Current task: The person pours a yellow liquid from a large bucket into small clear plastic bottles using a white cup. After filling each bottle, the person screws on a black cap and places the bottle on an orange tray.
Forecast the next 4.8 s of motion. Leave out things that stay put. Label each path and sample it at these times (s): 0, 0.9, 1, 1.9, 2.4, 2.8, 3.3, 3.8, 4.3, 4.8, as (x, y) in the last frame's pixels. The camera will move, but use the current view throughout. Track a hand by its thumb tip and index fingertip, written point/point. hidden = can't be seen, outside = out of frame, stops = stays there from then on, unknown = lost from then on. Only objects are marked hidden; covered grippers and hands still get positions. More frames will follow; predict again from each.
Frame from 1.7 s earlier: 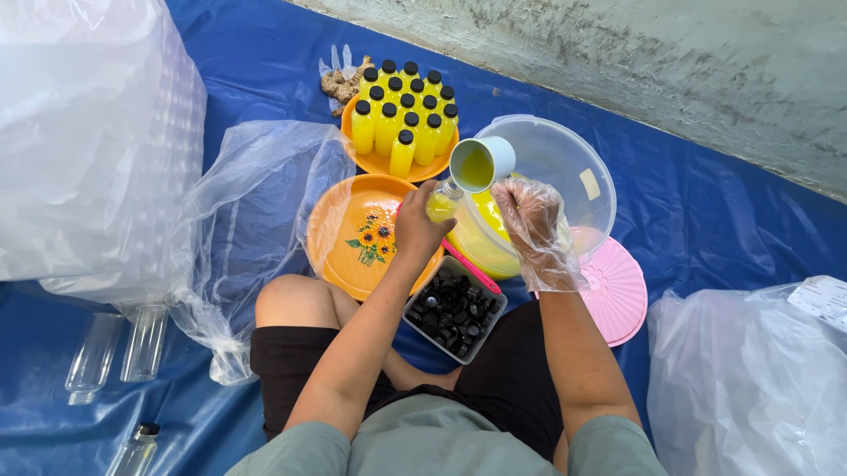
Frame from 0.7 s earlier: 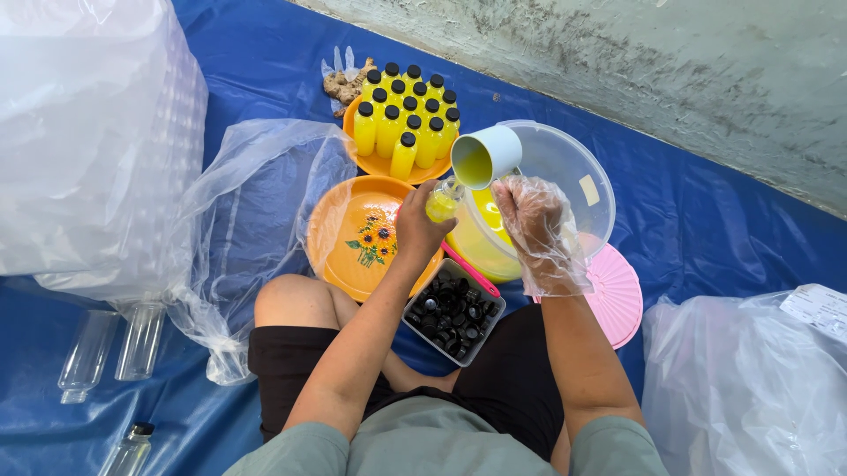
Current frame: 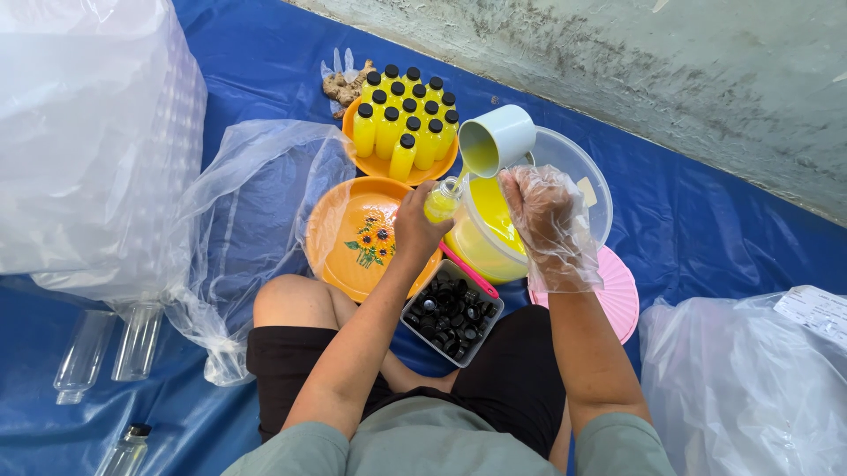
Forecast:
white cup: (496, 140) (496, 154) (502, 173) (516, 181) (488, 190) stops
right hand: (503, 177)/(506, 193) (506, 183)/(517, 199) (512, 183)/(515, 196) (521, 194)/(524, 209) (507, 199)/(507, 214) (503, 201)/(504, 217) (505, 199)/(504, 216) (507, 196)/(507, 211) (510, 193)/(507, 210) (504, 198)/(503, 218)

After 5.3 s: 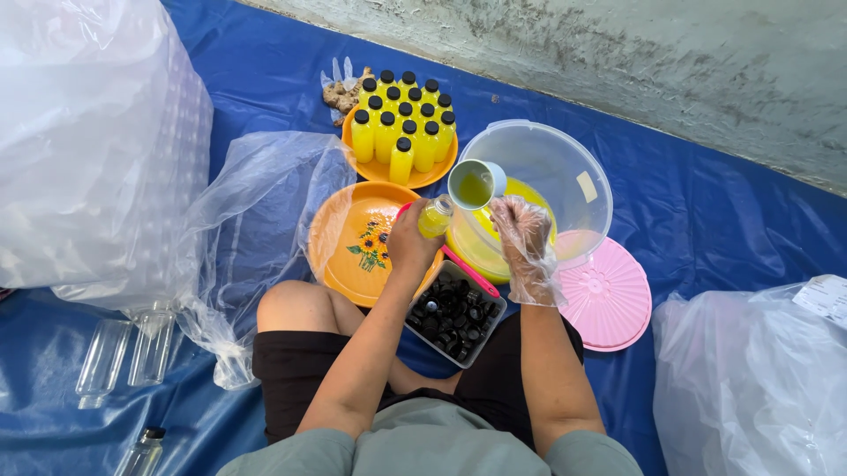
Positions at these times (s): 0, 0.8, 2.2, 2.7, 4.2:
white cup: (476, 184) (470, 181) (474, 156) (479, 153) (512, 231)
right hand: (493, 197)/(493, 213) (488, 195)/(495, 220) (485, 186)/(493, 202) (489, 184)/(499, 205) (510, 229)/(507, 227)

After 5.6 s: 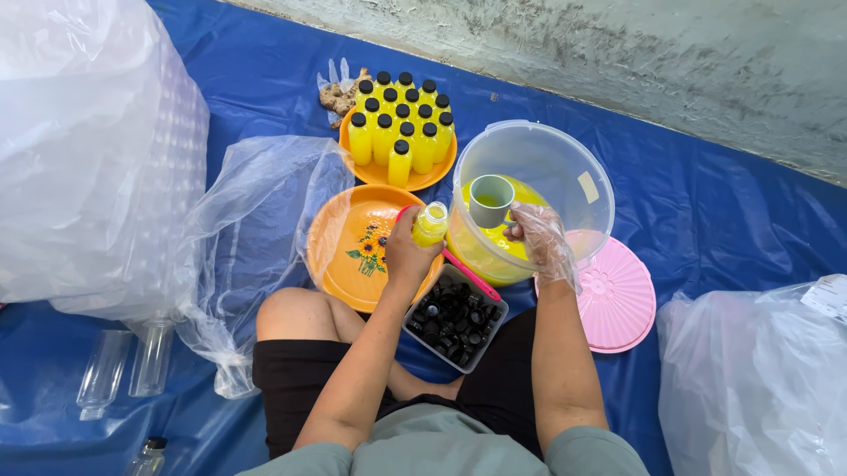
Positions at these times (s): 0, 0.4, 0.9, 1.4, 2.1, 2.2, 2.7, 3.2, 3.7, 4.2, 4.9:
white cup: (491, 200) (486, 202) (487, 200) (486, 193) (481, 182) (479, 181) (474, 183) (473, 180) (472, 179) (475, 167) (476, 165)
right hand: (513, 206)/(514, 215) (508, 210)/(510, 221) (508, 210)/(509, 220) (499, 207)/(504, 222) (498, 200)/(496, 222) (497, 199)/(494, 219) (490, 201)/(492, 221) (485, 204)/(491, 223) (483, 209)/(490, 226) (486, 201)/(492, 214) (483, 203)/(492, 210)

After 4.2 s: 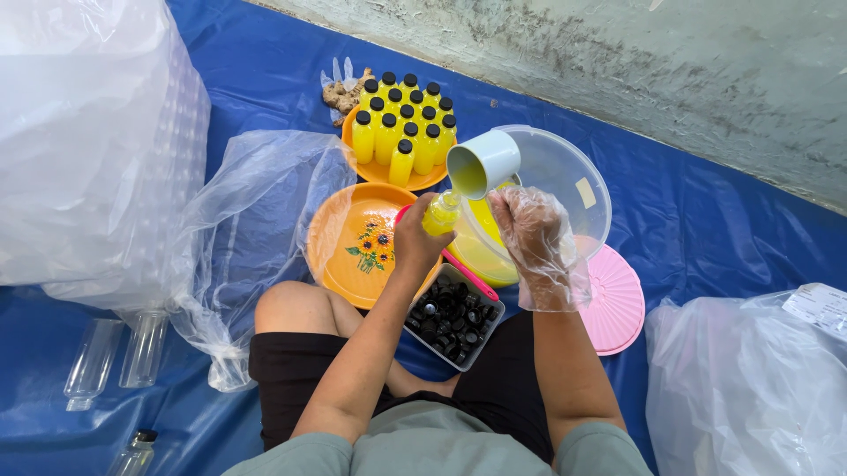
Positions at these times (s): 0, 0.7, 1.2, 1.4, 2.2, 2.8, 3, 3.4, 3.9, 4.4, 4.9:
white cup: (483, 163) (483, 161) (470, 177) (491, 164) (497, 201) (492, 190) (494, 188) (490, 190) (488, 191) (493, 188) (487, 194)
right hand: (493, 195)/(498, 209) (489, 198)/(498, 206) (476, 215)/(485, 220) (505, 189)/(508, 204) (503, 205)/(514, 218) (509, 201)/(513, 217) (512, 200)/(514, 217) (507, 199)/(509, 215) (497, 207)/(506, 223) (509, 201)/(514, 218) (505, 206)/(502, 226)

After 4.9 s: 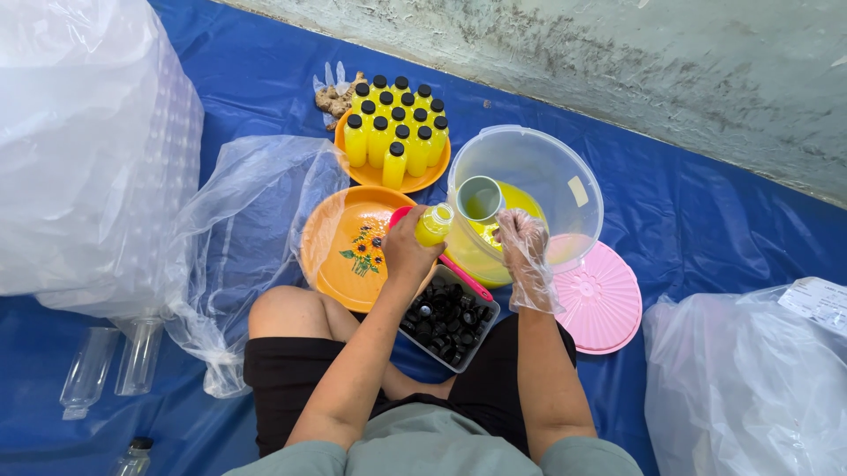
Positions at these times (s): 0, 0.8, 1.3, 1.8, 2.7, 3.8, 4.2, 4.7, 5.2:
white cup: (479, 198) (470, 185) (464, 185) (457, 186) (450, 186) (438, 214) (417, 226) stops
small clear plastic bottle: (433, 226) (438, 222) (438, 223) (438, 223) (432, 224) (397, 234) (391, 243) (398, 243) (401, 236)
left hand: (443, 245)/(427, 210) (450, 244)/(433, 205) (450, 244)/(433, 205) (449, 243)/(432, 205) (444, 245)/(427, 207) (407, 249)/(390, 220) (400, 257)/(384, 228) (408, 256)/(392, 228) (415, 249)/(396, 220)
right hand: (498, 211)/(495, 230) (493, 198)/(493, 223) (485, 207)/(487, 221) (480, 211)/(483, 222) (480, 209)/(481, 229) (454, 250)/(448, 255) (436, 253)/(436, 249) (448, 295)/(458, 277) (436, 292)/(443, 266)

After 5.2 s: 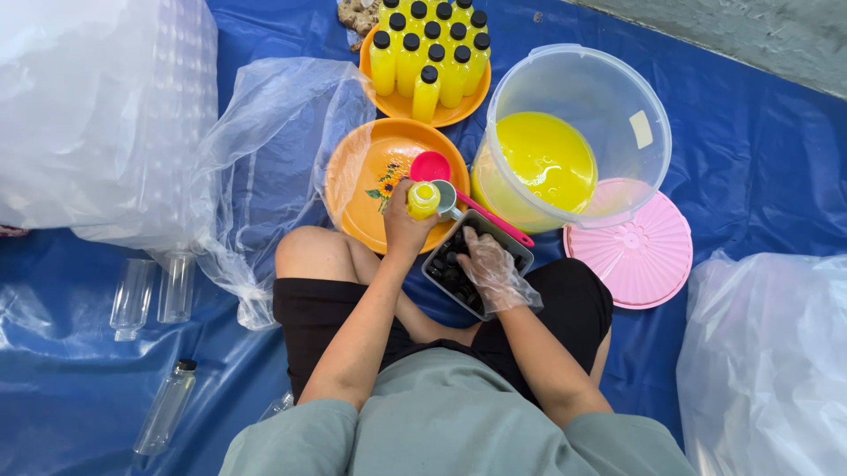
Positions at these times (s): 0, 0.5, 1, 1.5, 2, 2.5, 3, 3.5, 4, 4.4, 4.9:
small clear plastic bottle: (422, 201) (424, 195) (440, 196) (444, 197) (447, 192) (443, 193) (449, 180) (452, 192) (447, 189) (446, 186) (418, 137)
black bottle cap: hidden hidden (471, 185) (462, 184) (462, 178) (456, 182) (466, 170) (473, 181) (467, 177) (462, 174) (418, 123)
left hand: (437, 215)/(417, 183) (442, 211)/(420, 175) (454, 212)/(440, 171) (451, 216)/(444, 173) (456, 213)/(445, 170) (452, 211)/(445, 167) (464, 185)/(446, 158) (463, 219)/(469, 168) (472, 210)/(458, 159) (467, 198)/(459, 158) (438, 147)/(418, 113)
right hand: (458, 257)/(468, 229) (455, 248)/(465, 232) (456, 195)/(482, 170) (457, 195)/(452, 166) (437, 220)/(444, 156) (445, 199)/(441, 168) (442, 176)/(461, 168) (462, 185)/(479, 173) (462, 159)/(471, 169) (440, 159)/(463, 164) (453, 157)/(472, 174)

